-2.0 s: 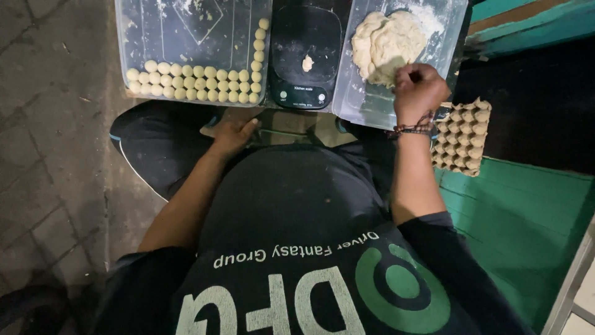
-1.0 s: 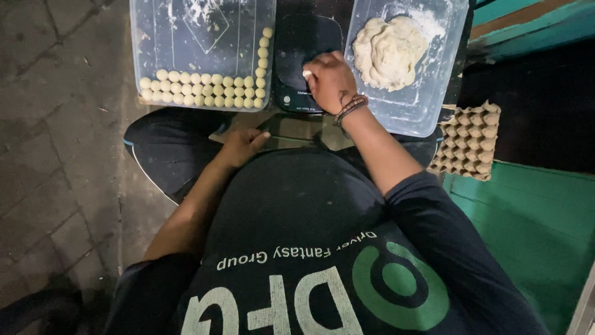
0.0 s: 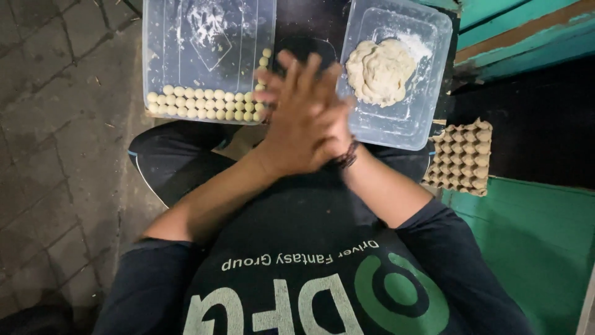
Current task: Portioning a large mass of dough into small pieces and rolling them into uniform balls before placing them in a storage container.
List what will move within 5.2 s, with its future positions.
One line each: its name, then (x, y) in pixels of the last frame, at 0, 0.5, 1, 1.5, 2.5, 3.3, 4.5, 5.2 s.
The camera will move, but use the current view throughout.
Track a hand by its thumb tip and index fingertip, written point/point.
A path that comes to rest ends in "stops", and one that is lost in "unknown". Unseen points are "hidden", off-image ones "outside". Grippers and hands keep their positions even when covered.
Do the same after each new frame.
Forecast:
left hand: (337, 140)/(335, 78) (335, 153)/(342, 88) (345, 164)/(353, 93) (338, 149)/(355, 72) (352, 150)/(363, 68) (345, 165)/(362, 104) (350, 162)/(366, 103) (340, 142)/(340, 76)
right hand: (327, 77)/(286, 58) (374, 75)/(303, 76) (356, 132)/(342, 80) (343, 74)/(282, 59) (383, 133)/(373, 57) (399, 80)/(356, 29) (355, 80)/(302, 44) (345, 70)/(298, 45)

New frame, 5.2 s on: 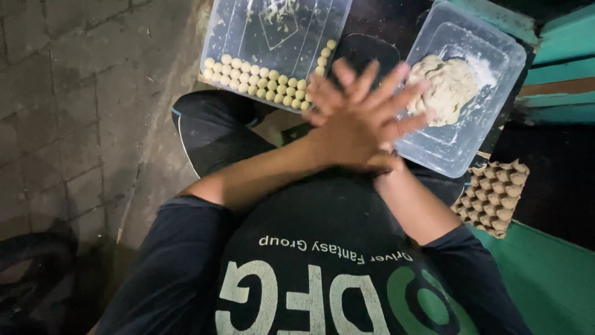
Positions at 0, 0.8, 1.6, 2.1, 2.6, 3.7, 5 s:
small dough ball: hidden hidden (342, 100) (216, 52) (220, 57) stops
left hand: (399, 152)/(422, 86) (382, 131)/(396, 59) (345, 109)/(346, 101) (218, 56)/(216, 48) (194, 55)/(203, 31) (291, 123)/(298, 117) (301, 146)/(306, 142)
right hand: (419, 80)/(375, 45) (367, 97)/(347, 76) (382, 79)/(341, 67) (410, 99)/(396, 93) (435, 113)/(425, 110) (434, 113)/(444, 112) (431, 123)/(449, 119)

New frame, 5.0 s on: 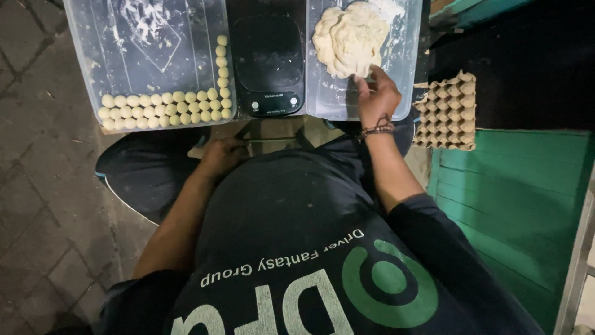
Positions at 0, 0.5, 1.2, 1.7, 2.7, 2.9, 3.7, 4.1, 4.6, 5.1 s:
left hand: (240, 152)/(245, 145) (238, 151)/(245, 147) (237, 149)/(241, 143) (236, 149)/(244, 143) (236, 150)/(243, 143) (236, 150)/(244, 143) (238, 150)/(243, 142) (236, 148)/(243, 142) (235, 149)/(241, 143) (239, 136)/(246, 128)
right hand: (357, 76)/(372, 66) (364, 72)/(360, 71) (357, 71)/(361, 72) (380, 67)/(377, 67) (289, 66)/(278, 70) (290, 67)/(280, 59) (343, 48)/(348, 56) (350, 51)/(346, 47) (281, 66)/(286, 61) (280, 70)/(278, 61)

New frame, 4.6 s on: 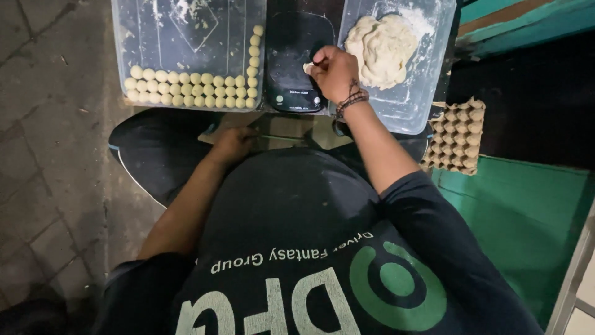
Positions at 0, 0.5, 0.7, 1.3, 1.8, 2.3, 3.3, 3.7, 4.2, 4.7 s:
small dough ball: (309, 68) (309, 67) (289, 73) (296, 80) hidden hidden hidden hidden hidden hidden
left hand: (252, 141)/(258, 136) (263, 128)/(270, 121) (267, 85)/(268, 64) (274, 64)/(283, 47) (349, 110)/(340, 42) (349, 164)/(373, 89) (354, 143)/(365, 64) (354, 112)/(349, 37) (320, 148)/(339, 92) (358, 122)/(358, 40)
right hand: (311, 66)/(316, 62) (309, 70)/(308, 60) (289, 78)/(295, 63) (315, 92)/(311, 79) (384, 61)/(297, 21) (348, 108)/(265, 54) (355, 53)/(285, 44) (357, 64)/(292, 32) (346, 84)/(315, 44) (402, 101)/(384, 38)

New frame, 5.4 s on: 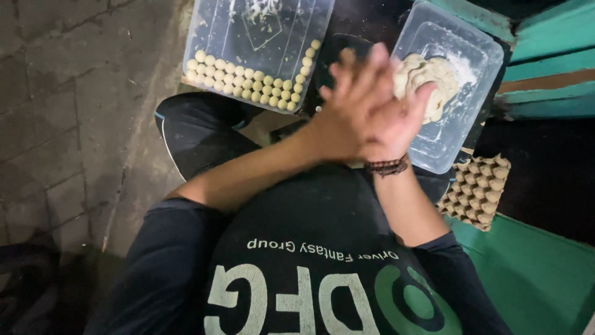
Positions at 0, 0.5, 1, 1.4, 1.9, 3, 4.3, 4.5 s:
small dough ball: hidden hidden hidden hidden hidden (259, 53) (202, 54) (198, 53)
left hand: (392, 153)/(418, 98) (394, 161)/(418, 105) (403, 108)/(421, 102) (387, 180)/(425, 124) (393, 161)/(420, 97) (263, 63)/(258, 49) (187, 51)/(183, 71) (180, 53)/(179, 58)
right hand: (410, 110)/(366, 59) (393, 102)/(333, 74) (432, 83)/(376, 52) (424, 86)/(366, 52) (422, 88)/(364, 53) (378, 81)/(345, 67) (441, 129)/(438, 127) (440, 124)/(448, 116)

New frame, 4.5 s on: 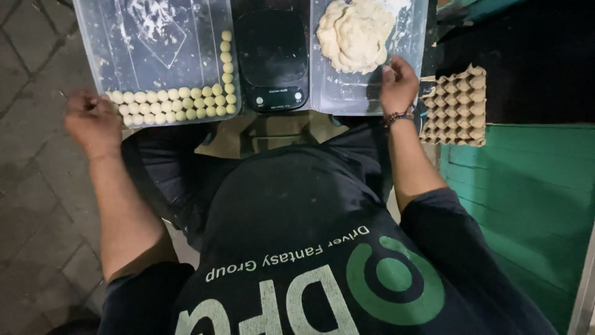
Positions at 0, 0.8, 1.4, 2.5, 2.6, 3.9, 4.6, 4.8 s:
left hand: (97, 99)/(98, 105) (251, 141)/(251, 132) (250, 143)/(252, 139) (246, 144)/(249, 139) (247, 143)/(250, 138) (242, 144)/(248, 140) (245, 144)/(246, 140) (242, 145)/(243, 141)
right hand: (387, 68)/(392, 56) (393, 60)/(390, 55) (389, 64)/(388, 58) (379, 66)/(376, 72) (378, 69)/(377, 70) (300, 62)/(288, 70) (378, 69)/(385, 60) (376, 66)/(382, 62)

